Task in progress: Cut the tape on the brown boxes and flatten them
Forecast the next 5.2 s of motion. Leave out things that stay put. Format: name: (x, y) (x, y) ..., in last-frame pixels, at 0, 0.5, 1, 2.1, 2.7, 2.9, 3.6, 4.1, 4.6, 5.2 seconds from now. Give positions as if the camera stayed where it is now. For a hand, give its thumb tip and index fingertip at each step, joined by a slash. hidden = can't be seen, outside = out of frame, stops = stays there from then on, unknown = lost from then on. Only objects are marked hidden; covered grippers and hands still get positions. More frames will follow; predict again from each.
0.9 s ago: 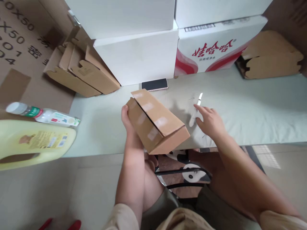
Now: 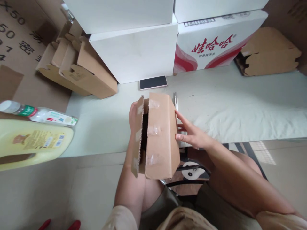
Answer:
small brown taped cardboard box: (156, 136) (165, 114) (170, 109) (166, 99) stops
right hand: (174, 136)/(173, 109) (181, 119)/(188, 100) (193, 113)/(193, 100) (182, 118)/(190, 105) (180, 120)/(185, 108) (182, 118)/(185, 109) (184, 115)/(184, 110) stops

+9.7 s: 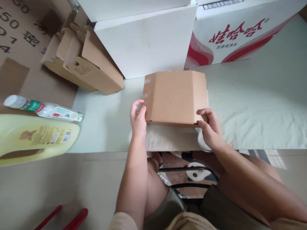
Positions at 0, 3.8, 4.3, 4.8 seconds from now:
small brown taped cardboard box: (175, 98) (201, 112) (244, 74) outside
left hand: (145, 106)/(142, 103) (159, 114)/(160, 107) (160, 113)/(159, 102) (162, 111)/(163, 106)
right hand: (197, 120)/(197, 115) (230, 106)/(227, 108) unknown

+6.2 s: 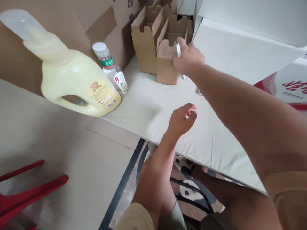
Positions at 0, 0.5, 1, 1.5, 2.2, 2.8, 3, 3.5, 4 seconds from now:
white utility knife: (179, 54) (218, 81) (304, 144) outside outside outside outside (293, 165) outside
small brown taped cardboard box: (170, 52) (188, 71) (254, 132) (286, 134) (253, 135) (264, 139) (237, 132) (248, 109) (269, 125)
left hand: (194, 112)/(197, 111) (178, 103)/(180, 101) (217, 111)/(216, 95) (233, 120)/(232, 99) (221, 108)/(212, 106) (213, 110)/(215, 107) (202, 107)/(208, 103) (194, 99)/(194, 99) (214, 114)/(206, 125)
right hand: (172, 55)/(176, 43) (210, 84)/(208, 77) (266, 131)/(264, 125) (275, 138)/(274, 130) unknown

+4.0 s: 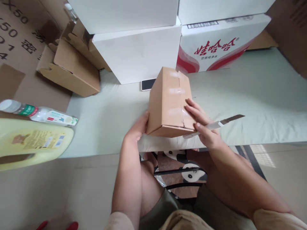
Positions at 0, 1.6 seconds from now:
white utility knife: (213, 126) (223, 121)
small brown taped cardboard box: (170, 104) (168, 121)
left hand: (148, 110)/(153, 120) (142, 107)/(142, 101)
right hand: (194, 124)/(187, 109) (216, 116)/(205, 113)

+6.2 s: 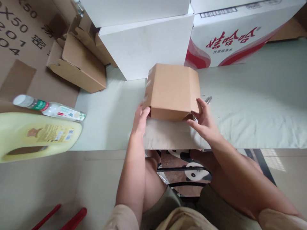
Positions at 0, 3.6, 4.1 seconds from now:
small brown taped cardboard box: (172, 93) (237, 109) hidden
left hand: (148, 106)/(149, 101) (157, 111)/(163, 112) (162, 112)/(166, 114)

